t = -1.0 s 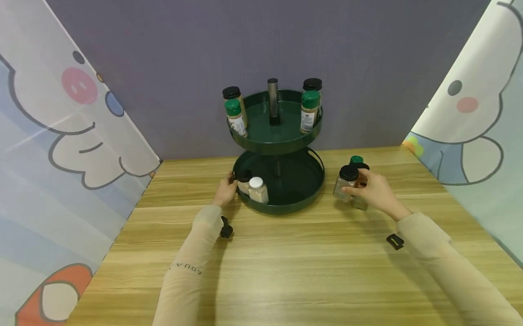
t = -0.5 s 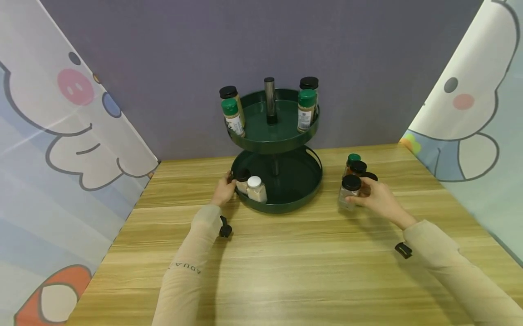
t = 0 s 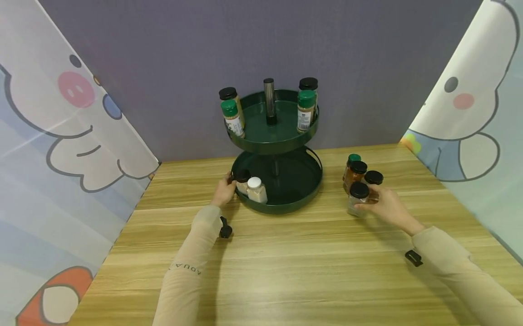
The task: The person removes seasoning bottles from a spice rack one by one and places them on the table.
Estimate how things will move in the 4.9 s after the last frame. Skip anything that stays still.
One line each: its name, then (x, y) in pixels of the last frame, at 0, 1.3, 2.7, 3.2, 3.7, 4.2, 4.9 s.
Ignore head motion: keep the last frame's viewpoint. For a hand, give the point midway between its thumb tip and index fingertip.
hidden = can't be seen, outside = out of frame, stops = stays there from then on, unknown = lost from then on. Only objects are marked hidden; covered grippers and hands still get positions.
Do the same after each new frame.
black-capped jar of gray seasoning: (357, 199) (364, 196) (368, 188) stops
left hand: (230, 175) (229, 175) (225, 177) (232, 178) (244, 188) (253, 188) (258, 185)
right hand: (363, 198) (371, 196) (320, 168) (322, 174) stops

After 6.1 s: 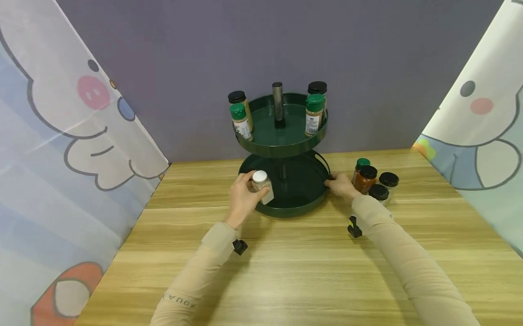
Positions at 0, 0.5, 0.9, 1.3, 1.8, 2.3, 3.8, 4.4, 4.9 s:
white-capped seasoning bottle: (262, 187) (245, 181) (220, 180) (215, 185) stops
left hand: (261, 180) (243, 173) (216, 173) (211, 178) (210, 180) (210, 181) (236, 173) (249, 180) (250, 182)

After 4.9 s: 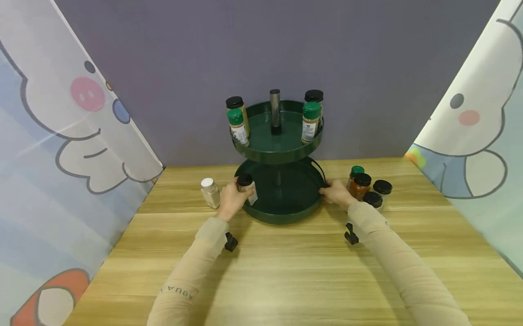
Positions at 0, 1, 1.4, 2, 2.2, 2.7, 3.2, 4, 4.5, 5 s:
black-capped square bottle of pale seasoning: (248, 189) (248, 186) (247, 184) (233, 180) (226, 184) (216, 196) (207, 203) (205, 205) (206, 206) (213, 215)
left hand: (246, 187) (246, 185) (244, 182) (229, 179) (221, 182) (210, 197) (201, 204) (196, 206) (196, 207) (192, 200)

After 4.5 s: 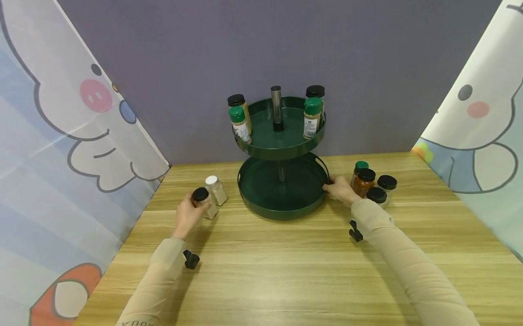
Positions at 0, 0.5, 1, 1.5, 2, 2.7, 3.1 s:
left hand: (200, 204) (197, 198) (218, 155) (231, 131) stops
right hand: (328, 185) (328, 184) (327, 184) (330, 175) (340, 149) (336, 94) (318, 88)

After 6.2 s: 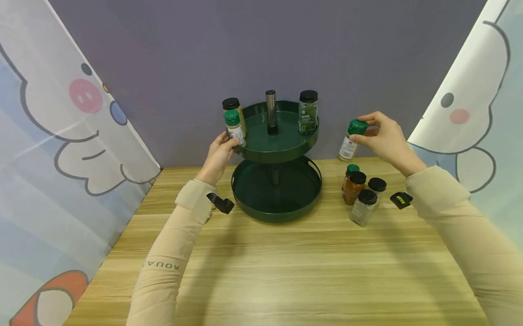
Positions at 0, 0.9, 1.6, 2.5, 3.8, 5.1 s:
green-capped spice bottle with white label: (351, 140) (336, 181) (331, 187) stops
right hand: (358, 125) (337, 173) (333, 178) (333, 181) (335, 154) (327, 113)

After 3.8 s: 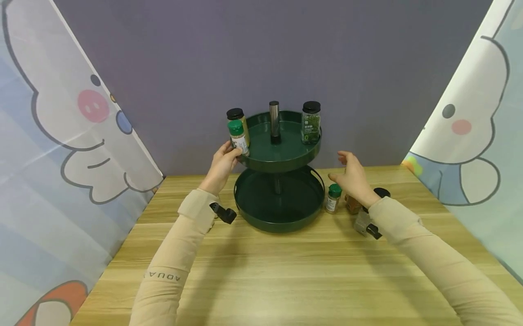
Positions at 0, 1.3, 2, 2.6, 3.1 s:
right hand: (338, 163) (330, 122) (320, 111) (313, 111) (314, 110)

